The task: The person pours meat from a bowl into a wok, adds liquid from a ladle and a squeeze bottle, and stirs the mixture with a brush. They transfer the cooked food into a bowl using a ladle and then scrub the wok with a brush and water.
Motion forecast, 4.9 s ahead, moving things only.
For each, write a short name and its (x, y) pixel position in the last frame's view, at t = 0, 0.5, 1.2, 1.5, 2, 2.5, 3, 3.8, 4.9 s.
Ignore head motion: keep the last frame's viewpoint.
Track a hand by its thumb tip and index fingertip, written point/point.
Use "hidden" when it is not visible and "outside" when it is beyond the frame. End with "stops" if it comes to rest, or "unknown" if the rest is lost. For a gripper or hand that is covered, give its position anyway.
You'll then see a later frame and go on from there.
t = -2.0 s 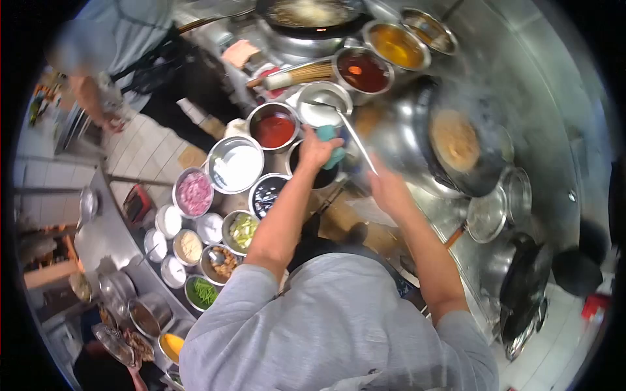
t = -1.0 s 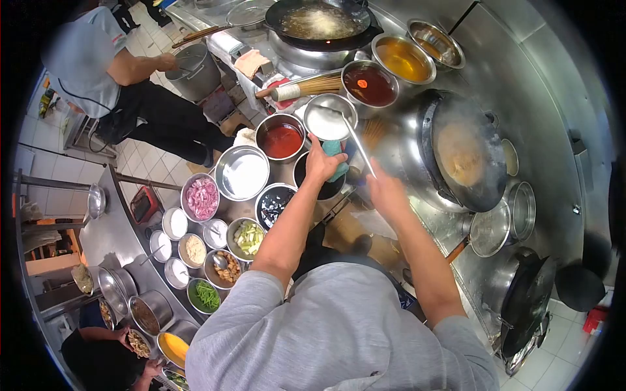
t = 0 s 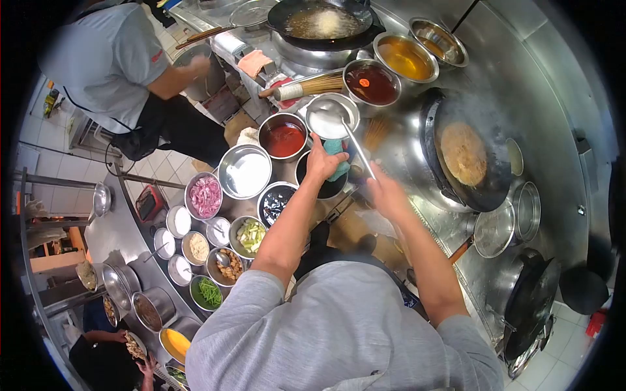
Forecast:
long steel ladle with wooden handle: (360, 152) (371, 145) (374, 160) (375, 159) (444, 186) (498, 213) (503, 197) (485, 219) (488, 226)
teal cloth: (336, 157) (336, 228) (326, 237) (335, 235) (395, 230) (456, 198) (451, 193) (453, 201) (452, 207)
left hand: (346, 156)/(310, 134) (348, 229)/(342, 211) (337, 231)/(334, 221) (342, 228)/(340, 219) (399, 214)/(401, 219) (462, 178)/(456, 191) (465, 180)/(454, 185) (460, 195)/(460, 197) (457, 204)/(458, 205)
right hand: (372, 179)/(374, 163) (376, 167)/(376, 154) (381, 172)/(375, 165) (383, 177)/(376, 167) (453, 202)/(445, 199) (501, 224)/(495, 217) (501, 205)/(501, 199) (481, 244)/(487, 230) (483, 256)/(489, 240)

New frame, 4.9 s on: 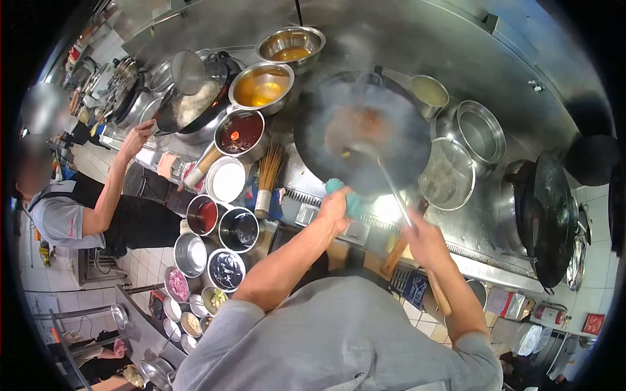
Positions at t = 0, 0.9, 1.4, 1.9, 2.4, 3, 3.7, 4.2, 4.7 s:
long steel ladle with wooden handle: (394, 192) (370, 126) (421, 124) (478, 136) (383, 82) (265, 101) (392, 179) (387, 179) (375, 173)
teal cloth: (345, 197) (345, 180) (341, 180) (339, 180) (340, 179) (341, 178) (346, 193) (339, 238) (341, 201)
black wok with loop handles: (362, 133) (360, 121) (361, 123) (363, 128) (357, 128) (369, 115) (360, 134) (356, 157) (362, 135)
left hand: (350, 191)/(350, 191) (349, 171)/(348, 173) (345, 172)/(345, 172) (346, 171)/(343, 174) (347, 170)/(345, 172) (344, 169)/(347, 177) (349, 182)/(351, 182) (343, 228)/(343, 224) (345, 196)/(343, 195)
right hand: (405, 226)/(409, 204) (373, 151)/(380, 132) (417, 145)/(430, 131) (476, 141)/(476, 144) (385, 96)/(390, 80) (268, 105)/(270, 110) (399, 210)/(404, 189) (387, 205)/(397, 182) (376, 199)/(384, 178)

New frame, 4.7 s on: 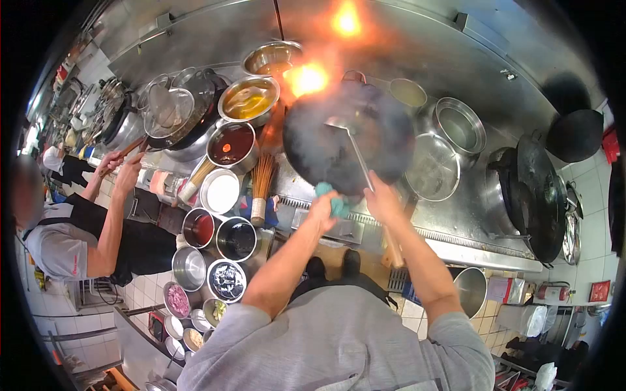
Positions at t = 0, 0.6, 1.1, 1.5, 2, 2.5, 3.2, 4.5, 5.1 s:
long steel ladle with wooden handle: (365, 169) (371, 175) (381, 184) (384, 184) (374, 163) (411, 161) (393, 170) (400, 177) (398, 185)
teal cloth: (335, 200) (336, 192) (338, 185) (339, 205) (335, 211) (337, 197) (349, 196) (348, 200) (334, 203)
black wok with loop handles: (348, 138) (348, 136) (349, 133) (349, 140) (349, 142) (349, 137) (356, 137) (357, 141) (356, 127)
left hand: (338, 195)/(336, 194) (340, 187)/(340, 187) (343, 177)/(344, 177) (344, 199)/(343, 197) (339, 206)/(338, 207) (343, 192)/(341, 190) (354, 190)/(353, 191) (352, 193)/(351, 191) (344, 204)/(331, 192)
right hand: (368, 193)/(373, 173) (378, 201)/(381, 180) (392, 215)/(393, 192) (393, 215)/(396, 194) (378, 193)/(384, 170) (408, 181)/(413, 173) (396, 164)/(394, 168) (407, 186)/(406, 190) (407, 187)/(403, 192)

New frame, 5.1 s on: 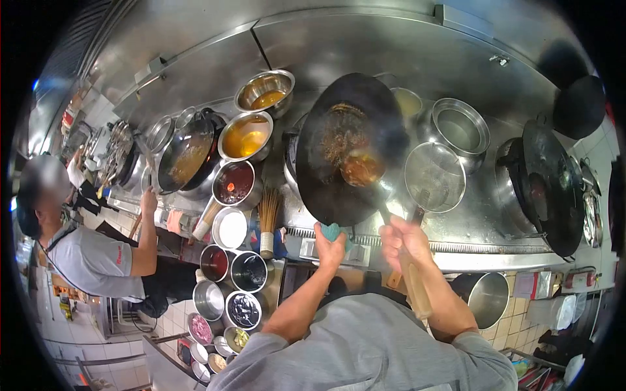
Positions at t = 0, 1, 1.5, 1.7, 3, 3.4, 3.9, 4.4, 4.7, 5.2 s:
long steel ladle with wooden handle: (384, 213) (480, 249) (471, 327) (459, 377) outside outside outside outside stops
teal cloth: (332, 233) (345, 253) (360, 274) (364, 281) (395, 345) (394, 344) (394, 348) (393, 348) (394, 351) (398, 352)
left hand: (342, 233)/(328, 223) (347, 239)/(353, 241) (364, 294)/(380, 272) (364, 289)/(382, 270) (389, 355)/(398, 341) (389, 352)/(397, 341) (389, 357)/(400, 343) (389, 357)/(400, 343) (390, 360)/(401, 348) (395, 359)/(404, 349)
right hand: (393, 215)/(391, 219) (482, 279)/(481, 261) (459, 345)/(468, 328) outside/(455, 376) outside outside outside outside outside outside

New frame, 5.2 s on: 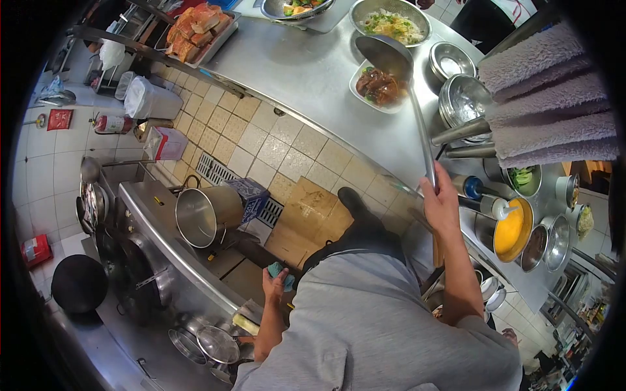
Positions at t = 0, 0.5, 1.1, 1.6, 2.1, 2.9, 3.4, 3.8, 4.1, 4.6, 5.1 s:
long steel ladle with wooden handle: (425, 147) (312, 203) (199, 346) (215, 368) (189, 334) (215, 381) (232, 382) (238, 380) (227, 367) (190, 334) (181, 347)
teal cloth: (281, 276) (257, 303) (270, 375) outside (284, 389) (285, 388) (285, 386) (284, 389) outside (293, 377) (291, 371)
left hand: (286, 269)/(276, 268) (246, 304)/(255, 293) (267, 382)/(261, 369) outside/(276, 390) outside/(281, 389) outside/(284, 390) (283, 390)/(286, 388) outside/(285, 390) outside (288, 380)/(291, 375) (286, 375)/(290, 368)
right hand: (422, 181)/(427, 164) (325, 260)/(314, 247) (222, 362)/(213, 359) (216, 379)/(215, 375) (191, 346)/(192, 344) outside outside outside (236, 380)/(227, 375) (193, 347)/(191, 343) (176, 361)/(179, 363)

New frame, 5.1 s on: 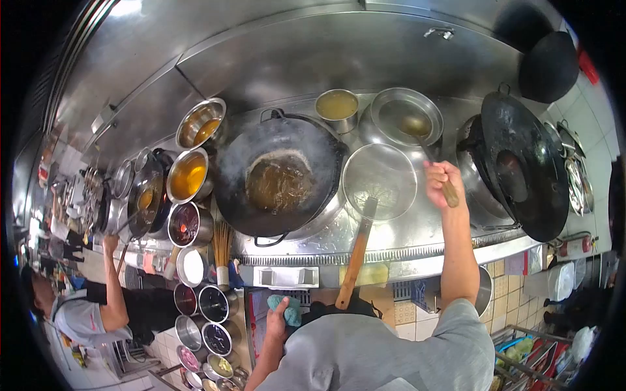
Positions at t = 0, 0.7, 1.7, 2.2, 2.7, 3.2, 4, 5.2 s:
long steel ladle with wooden handle: (429, 158) (374, 200) (293, 246) (294, 226) (294, 226) (286, 217) (248, 229) (256, 235)
teal cloth: (287, 309) (276, 346) (266, 378) (273, 390) (258, 358) (282, 269) (240, 280) (224, 277)
bamboo wok brush: (222, 254) (222, 254) (222, 254) (220, 253) (256, 293) (355, 210) (286, 181) (282, 178)
left hand: (286, 300)/(289, 299) (271, 340)/(274, 334) (257, 372)/(264, 371) (262, 387)/(269, 384) (246, 354)/(264, 347) (262, 264)/(291, 255) (233, 272)/(248, 277) (206, 265)/(234, 271)
right hand: (436, 163)/(430, 162) (377, 252)/(347, 248) (278, 277)/(266, 283) (214, 280)/(224, 258) (261, 329)/(263, 304) (358, 264)/(367, 230) (290, 199)/(295, 197) (287, 198)/(290, 194)

